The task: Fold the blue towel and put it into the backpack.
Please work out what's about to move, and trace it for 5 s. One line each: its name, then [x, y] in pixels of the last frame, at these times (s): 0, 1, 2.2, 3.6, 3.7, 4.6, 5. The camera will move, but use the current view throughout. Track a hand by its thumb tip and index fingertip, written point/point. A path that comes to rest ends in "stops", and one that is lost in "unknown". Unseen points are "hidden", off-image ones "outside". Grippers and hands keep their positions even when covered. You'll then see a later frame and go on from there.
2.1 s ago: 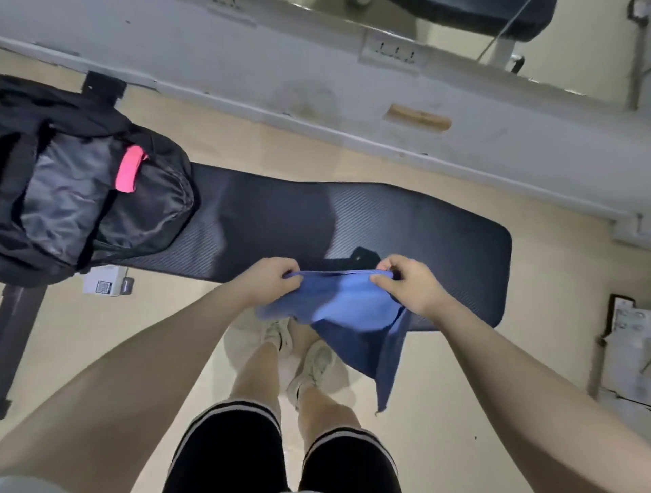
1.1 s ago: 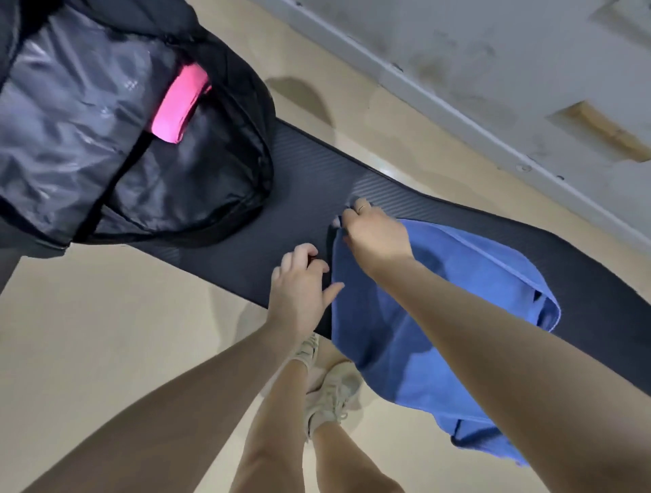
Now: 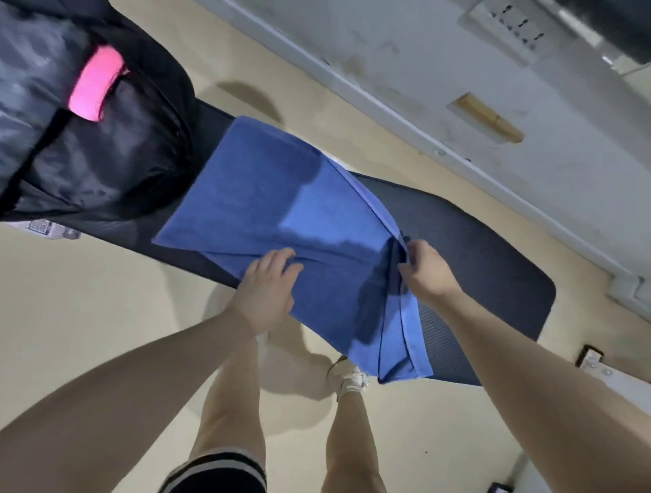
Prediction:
blue towel: [300, 234] [340, 259] [388, 266] [384, 242] [384, 242] [325, 244] [366, 266]
left hand: [273, 310]/[289, 278] [421, 365]/[415, 370] [449, 370]/[437, 366] [230, 240]/[207, 234] [232, 243]/[212, 245] [150, 178]/[142, 188] [289, 250]/[296, 255]
right hand: [400, 264]/[401, 256] [484, 311]/[485, 315] [547, 294]/[533, 295] [295, 227]/[291, 226] [280, 215]/[277, 216] [284, 72]/[276, 69] [352, 133]/[342, 132]

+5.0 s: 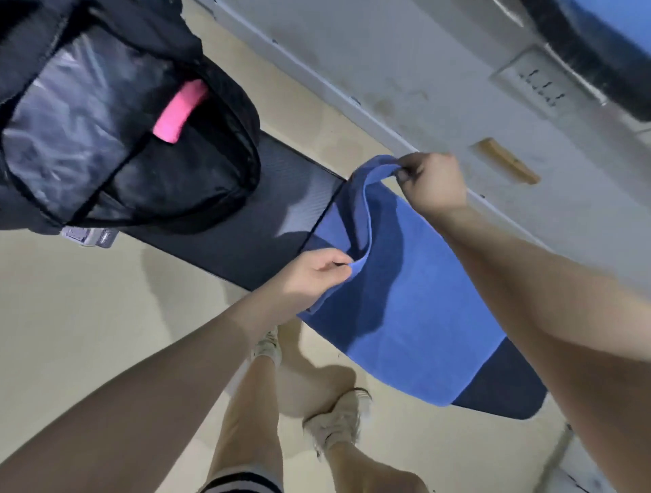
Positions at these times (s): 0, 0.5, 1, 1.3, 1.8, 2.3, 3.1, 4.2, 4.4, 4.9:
blue towel: [402, 290] [421, 314] [407, 308] [405, 305] [397, 297] [420, 283] [439, 296] [441, 299] [437, 299] [426, 303]
left hand: [350, 269]/[354, 274] [500, 415]/[494, 432] [481, 284]/[476, 270] [449, 253]/[438, 239] [454, 228]/[444, 223] [436, 249]/[446, 237] [428, 370]/[417, 347] [379, 343]/[392, 335] [374, 343]/[376, 332] [395, 326]/[374, 314]
right hand: [405, 169]/[394, 167] [506, 313]/[505, 305] [515, 322]/[513, 317] [529, 316]/[524, 316] [521, 301]/[520, 303] [519, 289]/[525, 278] [494, 354]/[500, 361] [467, 378]/[468, 386] [464, 367]/[466, 375] [454, 303]/[456, 312]

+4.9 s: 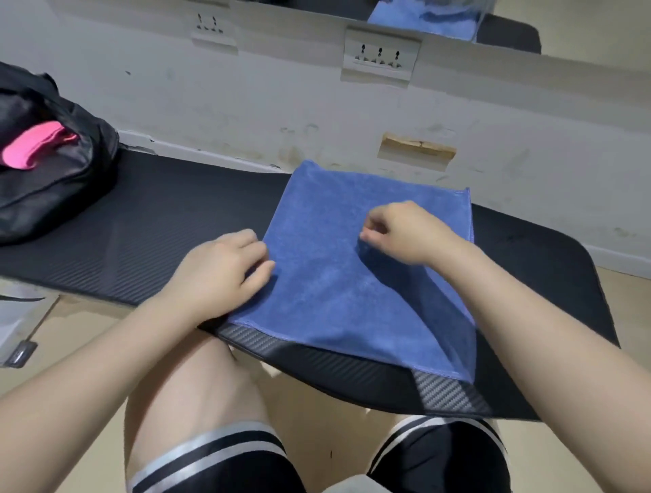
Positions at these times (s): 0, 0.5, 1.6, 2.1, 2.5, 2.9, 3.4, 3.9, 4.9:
blue towel: [361, 274] [361, 274] [368, 243] [387, 294] [378, 273] [376, 267] [380, 265] [380, 265] [350, 256]
left hand: [272, 266]/[257, 274] [285, 257]/[266, 226] [268, 283]/[286, 269] [298, 312]/[286, 310] [302, 200]/[311, 199] [302, 190]/[299, 189] [361, 257]/[363, 219] [372, 270]/[361, 216] [393, 248]/[398, 250]
right hand: [363, 229]/[372, 242] [278, 193]/[277, 169] [415, 336]/[402, 314] [454, 345]/[474, 359] [465, 257]/[479, 275] [471, 232]/[473, 240] [366, 256]/[377, 220] [446, 256]/[461, 224] [398, 226]/[385, 223]

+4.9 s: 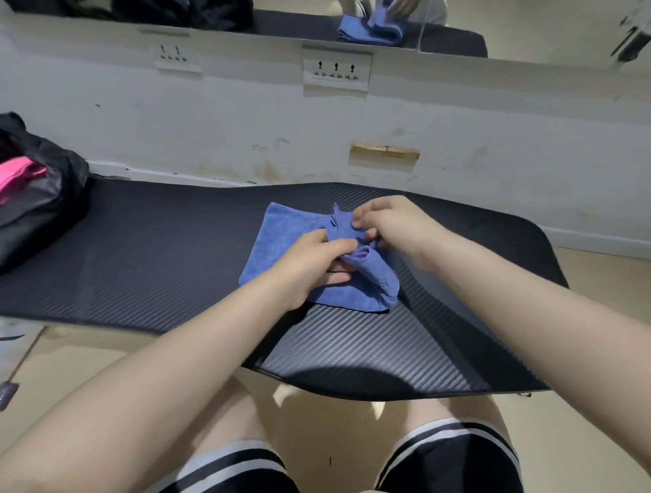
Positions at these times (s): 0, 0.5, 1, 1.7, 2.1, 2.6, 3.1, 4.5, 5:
blue towel: [320, 256] [327, 253] [324, 253] [345, 245] [337, 247] [348, 245] [351, 243] outside outside
left hand: [358, 244]/[361, 245] [289, 235]/[280, 220] [293, 241]/[282, 237] [349, 253]/[341, 218] [352, 269]/[319, 225] [360, 301]/[356, 252] [346, 306]/[344, 242] outside outside
right hand: [361, 223]/[349, 221] [325, 251]/[372, 208] [335, 287]/[352, 228] [367, 255]/[346, 230] [349, 241]/[349, 234] [369, 270]/[347, 236] [358, 277]/[352, 215] outside outside

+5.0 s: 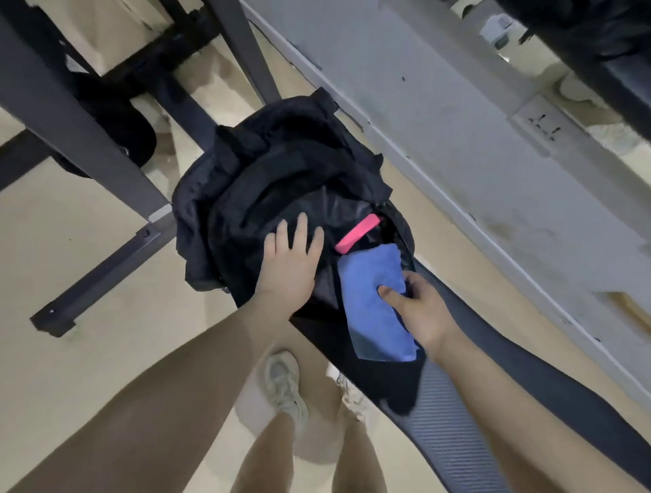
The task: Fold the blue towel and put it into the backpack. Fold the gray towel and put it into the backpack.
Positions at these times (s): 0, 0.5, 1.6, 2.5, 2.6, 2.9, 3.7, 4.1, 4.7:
blue towel: [374, 302] [350, 289] [314, 264] [328, 267] stops
black backpack: [290, 213] [286, 212] [291, 219] [323, 197] stops
left hand: [310, 265]/[315, 221] [304, 237]/[300, 188] [289, 257]/[299, 218] outside unknown
right hand: [381, 287]/[381, 288] [353, 271]/[355, 272] [314, 277]/[313, 241] [59, 258]/[69, 193] outside unknown

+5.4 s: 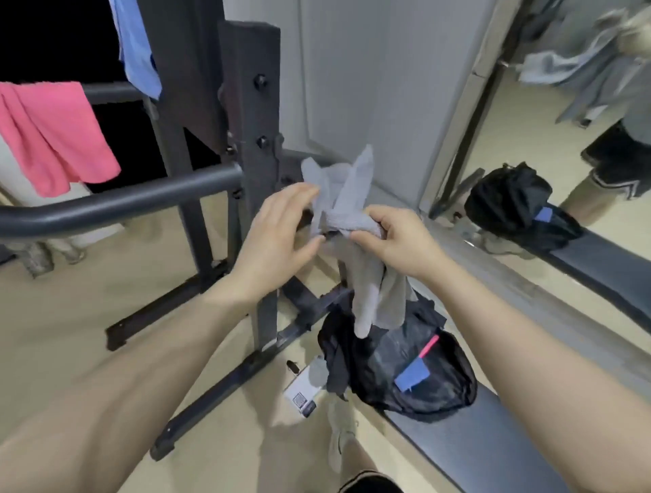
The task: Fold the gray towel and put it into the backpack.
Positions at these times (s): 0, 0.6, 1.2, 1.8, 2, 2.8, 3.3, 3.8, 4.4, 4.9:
gray towel: [361, 244] [537, 451] outside outside outside outside outside outside [540, 480] outside
left hand: [320, 234]/[315, 186] [539, 399]/[554, 404] outside outside outside [516, 442]/[514, 432] [483, 468]/[477, 464] [477, 457]/[468, 459] [524, 492]/outside outside
right hand: [353, 233]/[362, 240] [587, 402]/[586, 396] outside outside outside outside/[581, 487] [509, 466]/[504, 463] [515, 403]/[508, 402] outside outside

